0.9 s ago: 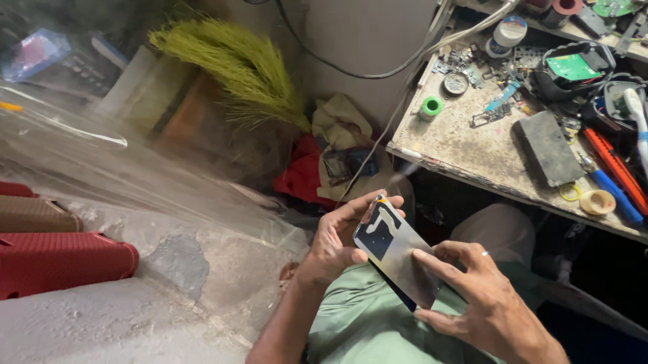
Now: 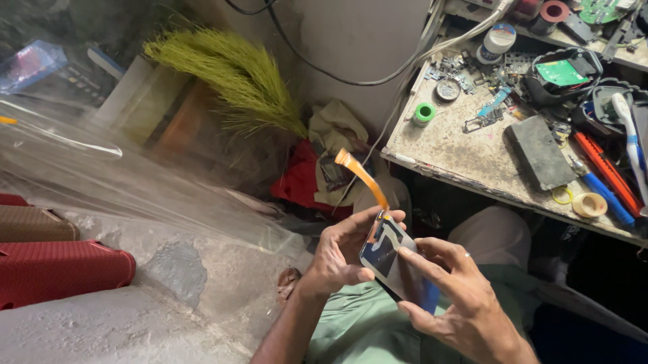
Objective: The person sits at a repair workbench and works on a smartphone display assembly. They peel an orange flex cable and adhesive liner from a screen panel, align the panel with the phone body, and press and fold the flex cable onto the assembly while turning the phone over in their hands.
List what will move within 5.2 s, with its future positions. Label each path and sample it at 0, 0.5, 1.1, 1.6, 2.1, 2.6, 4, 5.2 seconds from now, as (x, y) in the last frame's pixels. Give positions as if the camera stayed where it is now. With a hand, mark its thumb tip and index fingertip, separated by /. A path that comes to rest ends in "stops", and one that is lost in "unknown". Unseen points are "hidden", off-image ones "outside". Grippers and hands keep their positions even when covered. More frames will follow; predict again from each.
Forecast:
left hand: (368, 278)/(383, 204) (366, 279)/(381, 203) (366, 291)/(382, 207) (367, 291)/(384, 206) (368, 290)/(386, 207) (372, 290)/(387, 208) (369, 305)/(387, 218) (370, 304)/(390, 218)
right hand: (404, 310)/(404, 252) (408, 312)/(407, 258) (405, 314)/(402, 257) (408, 316)/(403, 259) (407, 315)/(403, 259) (407, 316)/(404, 259) (403, 318)/(404, 267) (403, 317)/(401, 265)

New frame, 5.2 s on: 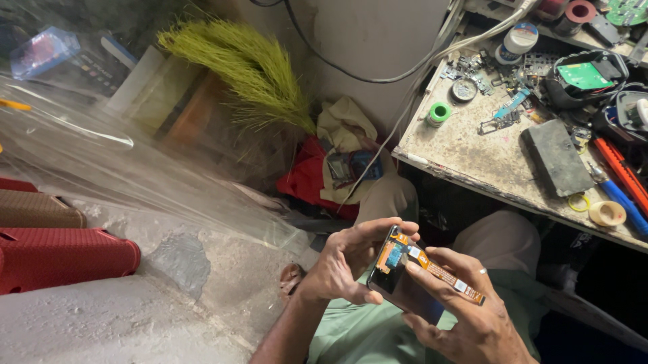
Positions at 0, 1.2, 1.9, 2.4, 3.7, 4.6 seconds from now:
smartphone display assembly with orange flex cable: (412, 278) (402, 269) (397, 259) (371, 259) (413, 255) (455, 216)
left hand: (377, 306)/(399, 220) (366, 290)/(378, 205) (352, 277)/(363, 197) (307, 273)/(330, 196) (340, 247)/(366, 205) (386, 212)/(389, 183)
right hand: (408, 320)/(408, 268) (405, 313)/(444, 243) (408, 307)/(459, 228) (404, 328)/(481, 239) (457, 284)/(449, 252) (510, 224)/(514, 189)

